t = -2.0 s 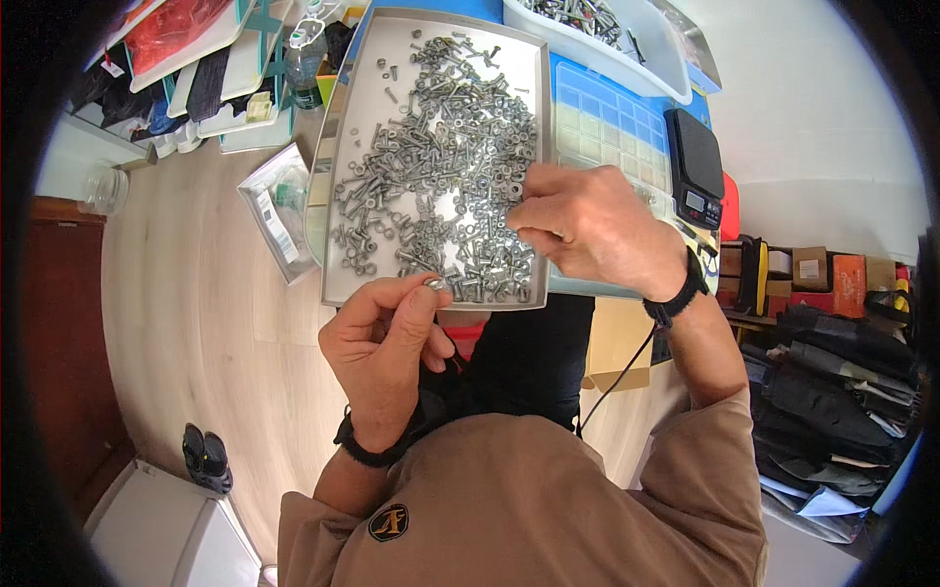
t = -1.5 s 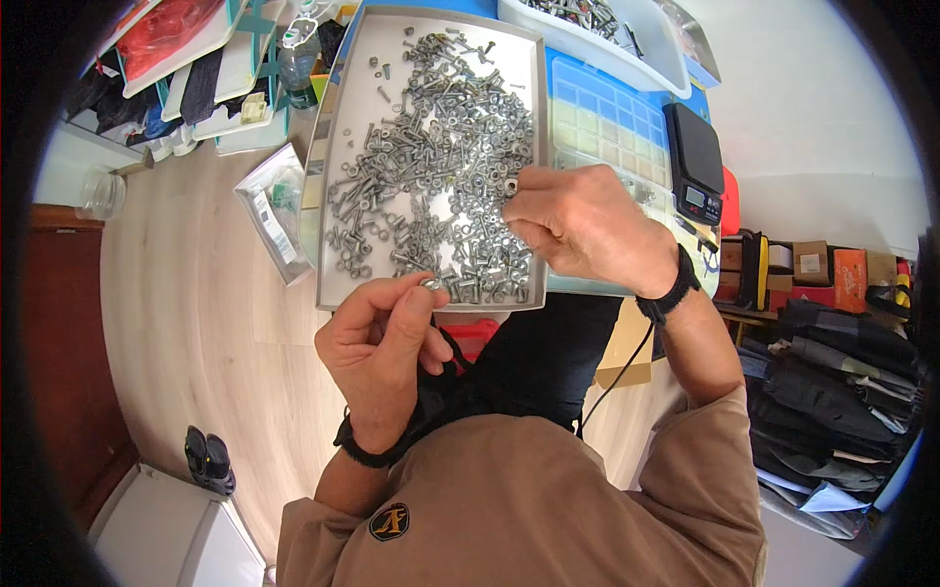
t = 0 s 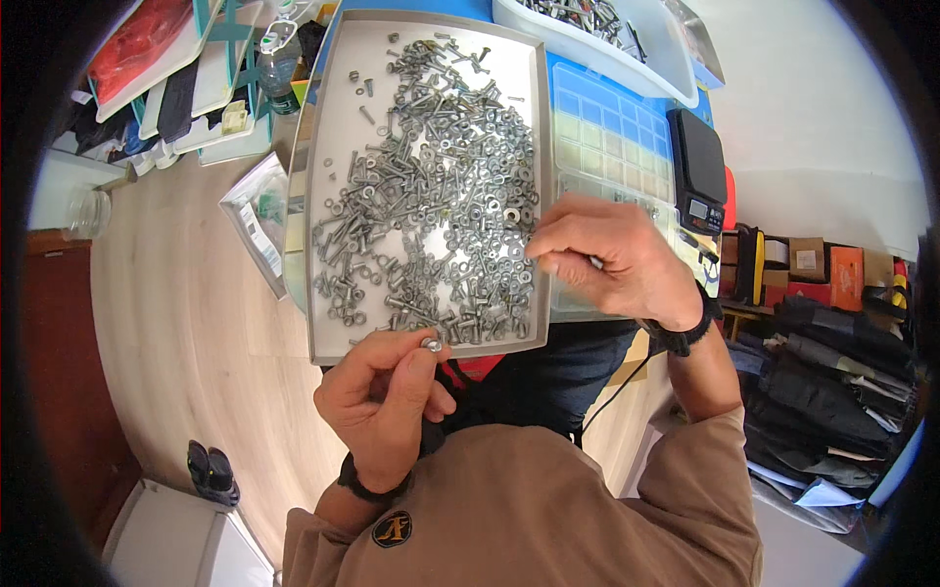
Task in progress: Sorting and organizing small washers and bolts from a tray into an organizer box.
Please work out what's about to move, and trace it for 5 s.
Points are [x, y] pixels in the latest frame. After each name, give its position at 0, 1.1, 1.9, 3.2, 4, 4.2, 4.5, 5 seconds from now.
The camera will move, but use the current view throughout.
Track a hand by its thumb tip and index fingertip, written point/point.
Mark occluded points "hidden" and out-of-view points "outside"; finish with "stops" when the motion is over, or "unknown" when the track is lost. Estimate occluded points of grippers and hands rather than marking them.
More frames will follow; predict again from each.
left hand: [412, 348]/[424, 334] [411, 367]/[428, 354] [423, 356]/[428, 336] [429, 346]/[438, 336] [401, 351]/[412, 336] stops
right hand: [544, 266]/[538, 255] [558, 247]/[559, 243] [552, 236]/[539, 226] [533, 241]/[525, 225] [531, 268]/[523, 260] [533, 275]/[526, 266] [534, 282]/[538, 276] [530, 234]/[518, 221]

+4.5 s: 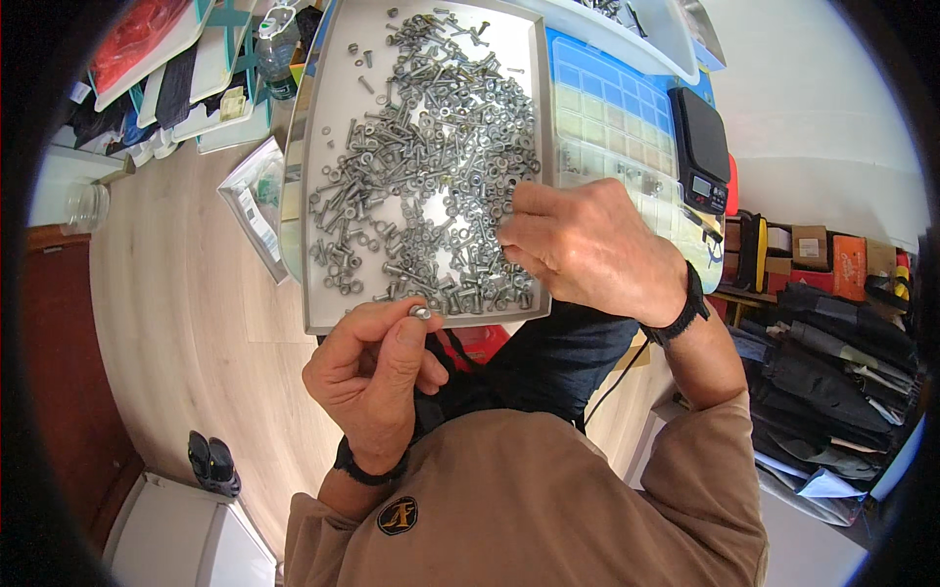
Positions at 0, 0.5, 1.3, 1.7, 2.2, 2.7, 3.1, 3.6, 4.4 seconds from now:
short silver bolt with washer: [420, 311] [425, 312] [442, 329] [441, 328] [450, 323] [540, 331] [548, 325] [533, 313] [464, 321]
small dull metal nut: hidden hidden hidden hidden [492, 211] [555, 338] [561, 328] [544, 316] hidden
left hand: [403, 318]/[413, 306] [401, 319]/[414, 306] [428, 340]/[429, 319] [433, 338]/[430, 316] [435, 336]/[441, 319] [531, 344]/[523, 324] [534, 335]/[536, 319] [524, 325]/[525, 310] [451, 333]/[455, 312]
right hand: [536, 252]/[541, 245] [531, 202]/[519, 188] [495, 200]/[489, 189] [499, 198]/[489, 190] [508, 215]/[507, 203] [553, 343]/[556, 325] [558, 342]/[564, 318] [540, 331]/[550, 306] [541, 230]/[526, 208]

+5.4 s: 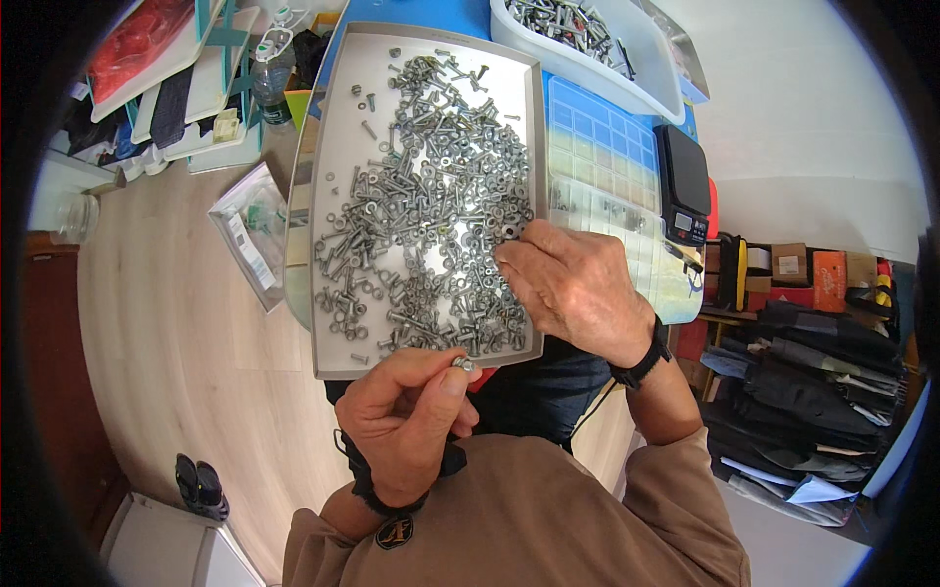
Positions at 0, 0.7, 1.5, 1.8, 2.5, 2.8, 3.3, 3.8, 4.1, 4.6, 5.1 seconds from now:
short silver bolt with washer: [463, 362] [572, 360] [582, 370] [583, 384] [595, 393] [593, 396] [598, 398] [596, 402] stops
shiny silver hex nut: hidden [594, 355] [591, 372] [597, 383] [601, 391] [596, 396] [607, 400] [606, 403] stops
left hand: [450, 369]/[455, 357] [558, 368]/[561, 356] [564, 377]/[574, 362] [573, 395]/[574, 383] [582, 396]/[590, 392] [583, 406]/[589, 398] [590, 409]/[595, 401] [588, 411]/[593, 401] [589, 406]/[597, 405] [585, 410]/[591, 408] [591, 411]/[599, 408]
right hand: [518, 271]/[513, 257] [593, 363]/[602, 352] [581, 378]/[593, 358] [591, 401]/[593, 375] [607, 404]/[597, 381] [596, 410]/[580, 386] [612, 403]/[602, 389] [614, 402]/[598, 395] [604, 402]/[591, 393] [620, 406]/[607, 397] [613, 406]/[602, 400]

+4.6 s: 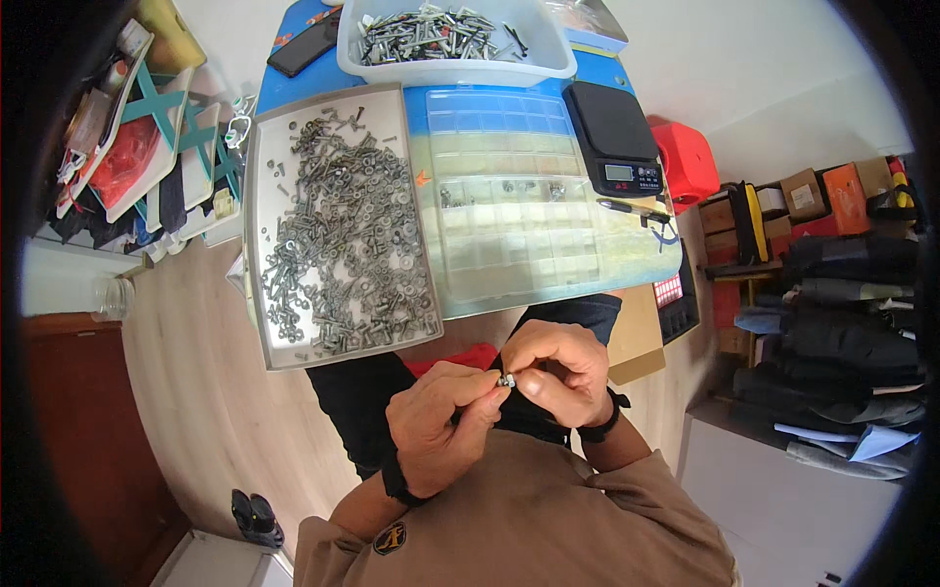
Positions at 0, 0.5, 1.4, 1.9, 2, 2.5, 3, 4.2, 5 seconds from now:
short silver bolt with washer: [504, 380] [521, 381] [590, 354] [610, 348] [613, 347] [617, 352] [566, 374] [583, 247] hidden
shiny silver hex nut: [511, 380] [527, 381] [594, 353] [612, 347] [615, 347] [619, 353] [570, 375] [584, 247] hidden
left hand: [495, 385]/[494, 381] [510, 386]/[513, 382] [576, 361]/[582, 353] [600, 355]/[604, 349] [603, 354]/[607, 345] [608, 363]/[616, 348] [561, 382]/[558, 378] [534, 329]/[534, 334] [523, 353]/[525, 357]
right hand: [523, 375]/[518, 369] [530, 378]/[528, 375] [592, 357]/[587, 349] [609, 353]/[602, 345] [612, 352]/[604, 342] [615, 354]/[605, 347] [569, 381]/[566, 370] [589, 262]/[592, 248] [601, 254]/[601, 241]

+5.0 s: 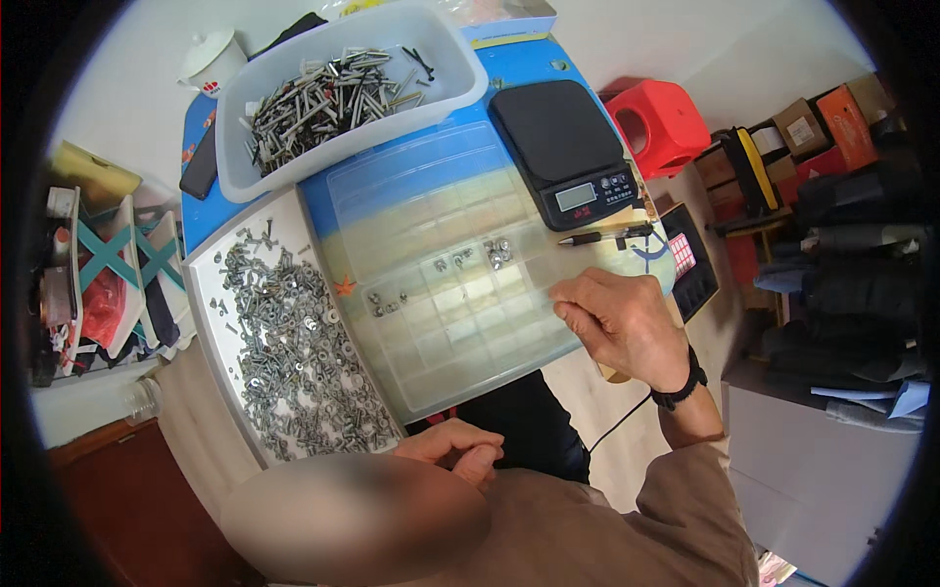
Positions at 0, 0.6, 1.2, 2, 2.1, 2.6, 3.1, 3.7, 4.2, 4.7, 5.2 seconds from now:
short silver bolt with washer: hidden hidden [498, 261] [534, 239] [534, 242] hidden hidden [517, 243] stops
shiny silver hex nut: hidden hidden [499, 261] [534, 239] [534, 242] hidden hidden [517, 243] stops
silver bolt and nut assembly: hidden hidden hidden hidden hidden hidden [510, 240] [508, 421] [482, 410] stops
left hand: [489, 448]/[497, 445] [432, 463]/[439, 459] [432, 454]/[439, 449] [445, 452]/[450, 448] [443, 452]/[449, 448] [441, 455]/[448, 452] [445, 457]/[449, 452] [493, 414]/[510, 400] [464, 391]/[484, 396] stops
right hand: [568, 309]/[565, 295] [519, 249]/[510, 248] [523, 255]/[528, 245] [538, 237]/[542, 228] [539, 240]/[541, 230] [513, 264]/[518, 250] [521, 251]/[522, 240] [523, 427]/[511, 409] [523, 251]/[515, 239] [530, 254]/[528, 251] [528, 247]/[520, 237]

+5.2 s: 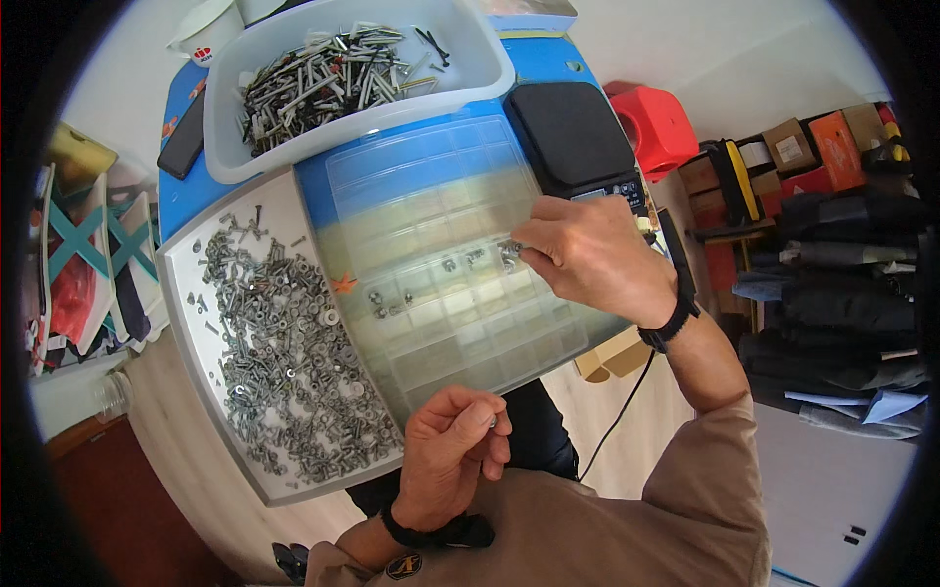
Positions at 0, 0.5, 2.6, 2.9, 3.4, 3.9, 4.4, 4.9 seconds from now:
silver bolt and nut assembly: [492, 421] [492, 423] hidden hidden hidden [511, 415] [516, 452] [530, 445]
silver bolt and nut assembly: [514, 248] [504, 250] hidden hidden hidden [523, 406] [533, 423] [543, 439]
silver bolt and nut assembly: hidden hidden hidden [501, 254] [510, 254] [545, 388] [570, 430] [581, 426]
left hand: [477, 402]/[493, 406] [477, 404]/[490, 407] [487, 392]/[518, 376] [479, 390]/[511, 369] [480, 388]/[514, 368] [502, 392]/[538, 360] [561, 439]/[561, 403] [578, 436]/[571, 397]
right hand: [538, 250]/[532, 240] [536, 257]/[541, 255] [522, 261]/[535, 264] [521, 254]/[527, 259] [532, 243]/[533, 245] [553, 376]/[555, 374] [581, 424]/[579, 420] [585, 425]/[585, 418]

